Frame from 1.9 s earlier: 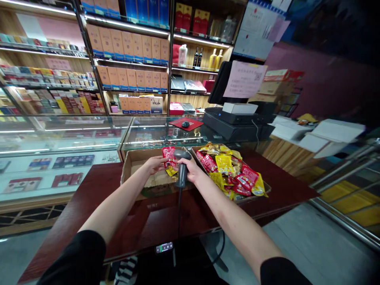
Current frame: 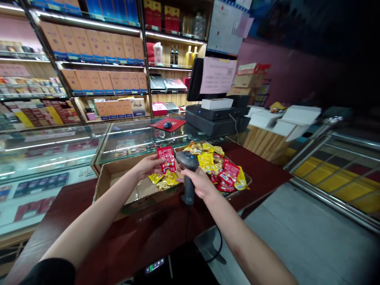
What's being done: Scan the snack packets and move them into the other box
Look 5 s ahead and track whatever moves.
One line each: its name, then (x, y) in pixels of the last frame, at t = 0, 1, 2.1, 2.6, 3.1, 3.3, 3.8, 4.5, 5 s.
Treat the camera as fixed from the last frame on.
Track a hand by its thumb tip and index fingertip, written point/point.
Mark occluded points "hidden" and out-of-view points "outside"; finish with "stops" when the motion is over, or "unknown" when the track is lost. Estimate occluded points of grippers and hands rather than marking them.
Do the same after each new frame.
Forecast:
gray handheld barcode scanner: (188, 174) (208, 158) (170, 168) (165, 168) (169, 171) (164, 187) (155, 206) (154, 208) (184, 179)
red snack packet: (166, 159) (191, 163) stops
yellow snack packet: (157, 177) (157, 177) (149, 169) (135, 184) (148, 165) (143, 167) (144, 168) (145, 169) (160, 165)
left hand: (168, 161)/(168, 158) (173, 150)/(170, 149) (150, 167)/(153, 168) (147, 171)/(148, 171) (147, 162)/(147, 161) (144, 163)/(144, 162) (145, 166)/(145, 165) (146, 166)/(147, 165) (160, 165)/(159, 162)
right hand: (181, 172)/(182, 167) (201, 155)/(200, 150) (159, 166)/(163, 164) (153, 168)/(156, 163) (161, 164)/(166, 163) (153, 183)/(156, 180) (142, 204)/(146, 209) (142, 203)/(147, 210) (175, 179)/(177, 173)

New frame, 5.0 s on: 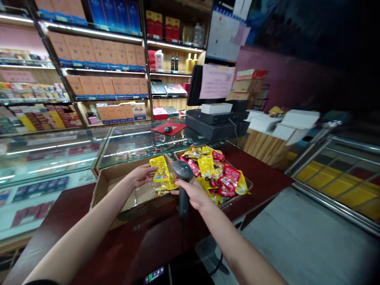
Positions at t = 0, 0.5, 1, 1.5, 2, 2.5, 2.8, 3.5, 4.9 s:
gray handheld barcode scanner: (183, 184) (230, 157) (197, 167) (178, 169) (163, 176) (172, 182) (177, 185) (159, 204) hidden
yellow snack packet: (160, 169) (207, 150) stops
yellow snack packet: (170, 184) (170, 184) (170, 184) (165, 177) (149, 172) (150, 168) (153, 168) (151, 168) (189, 159)
left hand: (160, 169)/(159, 166) (203, 144)/(201, 146) (169, 171)/(163, 173) (169, 179)/(165, 174) (152, 174)/(152, 171) (153, 166)/(152, 165) (155, 167)/(154, 165) (153, 168)/(152, 166) (192, 158)/(189, 156)
right hand: (175, 183)/(176, 178) (224, 154)/(225, 153) (187, 162)/(187, 161) (167, 169)/(171, 166) (153, 176)/(154, 171) unknown

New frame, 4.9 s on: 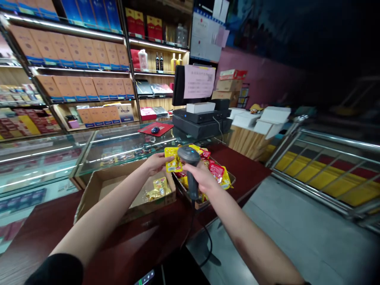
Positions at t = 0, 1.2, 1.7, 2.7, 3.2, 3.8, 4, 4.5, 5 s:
gray handheld barcode scanner: hidden (158, 178) (152, 172) (149, 193) (144, 199) (145, 200) (152, 190) (199, 162) (215, 156)
yellow snack packet: (173, 159) (194, 158) (194, 158) (194, 158) (194, 158) (194, 158) (194, 158) hidden hidden
shiny gold snack packet: (153, 194) (154, 192) (138, 179) (136, 171) (135, 167) (136, 168) (138, 171) (178, 153) (191, 155)
left hand: (176, 158)/(174, 156) (154, 199)/(153, 193) (137, 186)/(137, 179) unknown

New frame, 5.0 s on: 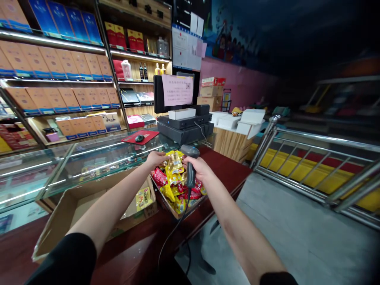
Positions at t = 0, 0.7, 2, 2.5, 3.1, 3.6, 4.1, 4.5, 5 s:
gray handheld barcode scanner: (191, 162) (155, 186) (147, 194) (130, 199) (127, 192) (117, 226) (113, 233) (114, 232) (140, 208)
flat pale yellow snack packet: (143, 199) (143, 199) (142, 201) (113, 196) (114, 201) (116, 189) (124, 190) (124, 190) (127, 188)
left hand: (173, 158)/(167, 156) (144, 192)/(138, 187) (145, 208)/(138, 205) (102, 201)/(112, 199) (103, 192)/(111, 192) (114, 187)/(114, 184) (120, 189)/(121, 186) (119, 189)/(121, 186) (122, 185)/(124, 182)
right hand: (183, 160)/(184, 158) (145, 185)/(146, 180) (139, 194)/(140, 187) (123, 197)/(122, 188) (119, 197)/(114, 189) (98, 227)/(107, 222) (92, 234)/(103, 233) (95, 232)/(107, 229) (127, 209)/(132, 204)

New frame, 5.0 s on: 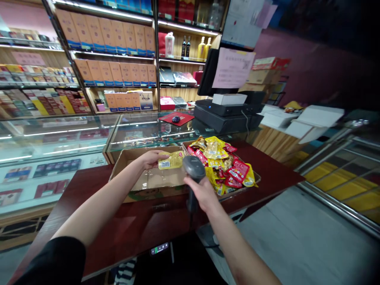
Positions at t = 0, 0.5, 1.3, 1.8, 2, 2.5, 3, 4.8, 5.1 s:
gray handheld barcode scanner: (194, 180) (257, 153) (254, 156) (255, 161) (248, 167) (219, 183) (228, 208) (339, 206) (283, 191)
flat pale yellow snack packet: (172, 161) (231, 144) (236, 148) (238, 154) stops
left hand: (171, 156)/(171, 155) (224, 141)/(221, 139) (234, 152)/(235, 152) (231, 153)/(232, 146) (224, 140)/(223, 129) unknown
right hand: (183, 177)/(184, 174) (247, 149)/(247, 147) (247, 151)/(245, 150) (246, 154)/(246, 153) (241, 159)/(240, 157) (209, 178)/(209, 168) (219, 202)/(218, 190) (314, 190)/(321, 193) (271, 183)/(273, 182)

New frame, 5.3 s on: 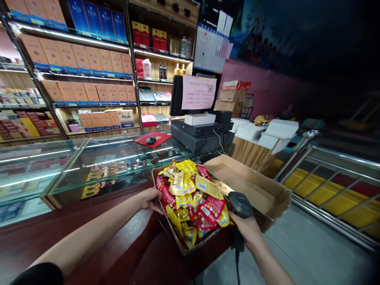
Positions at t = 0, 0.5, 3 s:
gray handheld barcode scanner: (240, 216) (244, 207) (167, 214)
cardboard box heaped with snack packets: (191, 204) (186, 214) (104, 217)
left hand: (163, 201)/(164, 193) (150, 218)/(152, 206) outside/(51, 284)
right hand: (228, 210)/(231, 209) (232, 206)/(233, 199) (159, 214)/(158, 209)

